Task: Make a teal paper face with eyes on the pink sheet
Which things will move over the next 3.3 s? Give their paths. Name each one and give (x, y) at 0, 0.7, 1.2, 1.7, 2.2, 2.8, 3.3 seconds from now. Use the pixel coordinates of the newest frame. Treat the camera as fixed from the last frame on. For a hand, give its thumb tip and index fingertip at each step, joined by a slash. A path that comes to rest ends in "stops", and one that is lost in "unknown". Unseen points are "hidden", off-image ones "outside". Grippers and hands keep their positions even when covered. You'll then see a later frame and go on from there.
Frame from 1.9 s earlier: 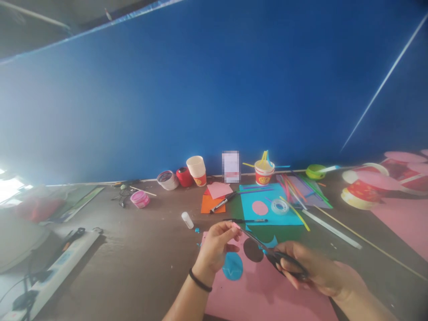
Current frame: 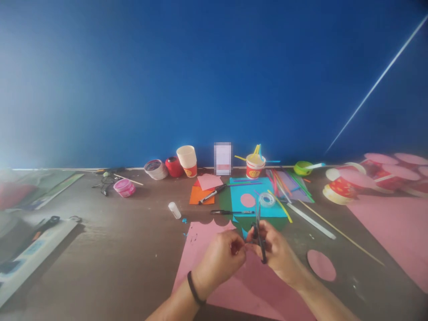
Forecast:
black-handled scissors: (259, 235) (263, 228) (262, 230) (260, 235) (259, 236) (251, 251) (252, 250)
small pink paper piece: (245, 244) (249, 243) (248, 242) (247, 243) (242, 239) (230, 229) (230, 231)
left hand: (241, 248)/(244, 253) (251, 245)/(251, 250) (248, 242)/(248, 247) (249, 242)/(245, 246) (243, 237)/(240, 240) (233, 230)/(230, 232) (235, 232)/(232, 234)
right hand: (246, 245)/(252, 237) (250, 239)/(257, 236) (249, 238)/(256, 237) (250, 240)/(255, 238) (248, 242)/(255, 240) (248, 257)/(249, 257) (249, 258)/(252, 257)

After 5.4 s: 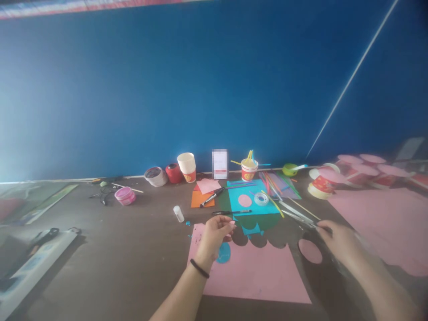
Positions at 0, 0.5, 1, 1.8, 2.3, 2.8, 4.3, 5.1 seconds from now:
black-handled scissors: (309, 224) (288, 230) (288, 230) (288, 230) (288, 230) (288, 230) (309, 248) (244, 218)
small pink paper piece: (232, 224) (237, 226) (243, 231) (241, 226) (241, 226) (241, 226) (234, 225) (238, 227)
left hand: (236, 223)/(232, 223) (240, 227)/(238, 223) (239, 233)/(238, 219) (242, 226)/(241, 231) (242, 226)/(241, 232) (242, 226)/(241, 230) (235, 224)/(234, 229) (239, 228)/(238, 232)
right hand: (317, 228)/(317, 227) (270, 220)/(268, 225) (247, 231)/(248, 236) (244, 225)/(244, 232) (244, 226)/(244, 233) (244, 227)/(246, 233) (309, 249)/(307, 258) (239, 223)/(241, 220)

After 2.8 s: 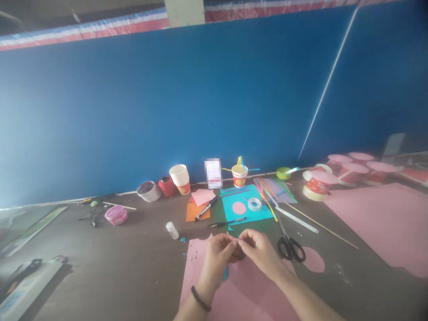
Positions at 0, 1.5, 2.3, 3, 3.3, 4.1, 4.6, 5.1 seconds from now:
black-handled scissors: (287, 240) (309, 259) (239, 231) (245, 229) (242, 246) (238, 246) stops
small pink paper piece: (237, 240) (230, 239) (235, 242) (232, 239) (225, 235) stops
left hand: (239, 239)/(238, 244) (232, 239)/(230, 243) (235, 242)/(234, 247) (234, 240)/(232, 244) (225, 233)/(225, 237) stops
right hand: (241, 240)/(243, 247) (309, 260)/(309, 269) (234, 238)/(237, 233) (241, 236)/(245, 237) (239, 256)/(244, 252) (237, 256)/(239, 256) stops

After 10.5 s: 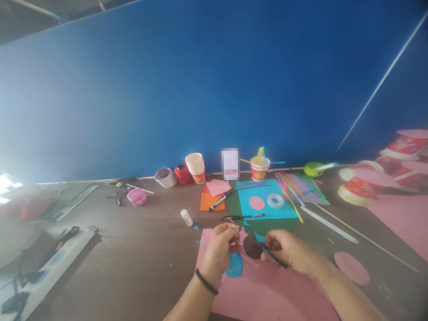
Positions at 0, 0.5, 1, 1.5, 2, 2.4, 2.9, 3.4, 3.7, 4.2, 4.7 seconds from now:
black-handled scissors: (261, 246) (262, 247) (256, 233) (252, 240) (249, 243) (251, 244) (262, 230) (263, 227) (252, 244) stops
small pink paper piece: (239, 228) (238, 228) (233, 222) (236, 227) (237, 228) (238, 229) (252, 237) (252, 237) (241, 230) stops
left hand: (240, 228)/(237, 231) (239, 228)/(238, 232) (234, 222)/(233, 229) (234, 224)/(233, 226) (236, 226)/(234, 228) (237, 226)/(235, 228) (253, 238)/(251, 242) (253, 236)/(250, 241) (238, 226)/(237, 228) stops
right hand: (261, 258)/(271, 253) (261, 258)/(271, 254) (257, 243)/(267, 244) (251, 247)/(257, 255) (248, 250)/(247, 249) (247, 254)/(250, 251) (254, 236)/(258, 235) (255, 233)/(259, 234) (249, 252)/(260, 251) (250, 255)/(251, 252) (249, 253)/(251, 253)

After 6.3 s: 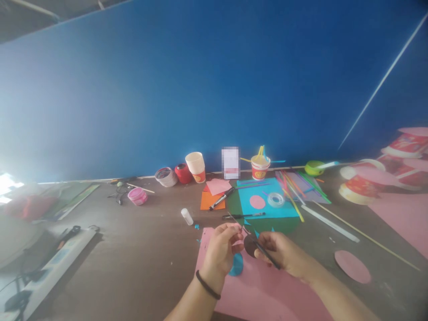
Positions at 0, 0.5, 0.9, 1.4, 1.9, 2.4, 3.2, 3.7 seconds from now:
black-handled scissors: (255, 243) (260, 248) (261, 249) (260, 247) (261, 247) (262, 248) (266, 248) (267, 249)
left hand: (240, 226)/(239, 230) (241, 228)/(241, 233) (242, 231)/(241, 234) (243, 230)/(242, 233) (241, 226)/(241, 232) (242, 226)/(241, 232) (244, 233)/(244, 237) (244, 234)/(242, 237)
right hand: (253, 249)/(262, 254) (259, 257)/(268, 253) (261, 257)/(270, 253) (257, 255)/(269, 252) (258, 257)/(270, 252) (260, 254)/(271, 254) (267, 260)/(273, 256) (267, 260)/(275, 256)

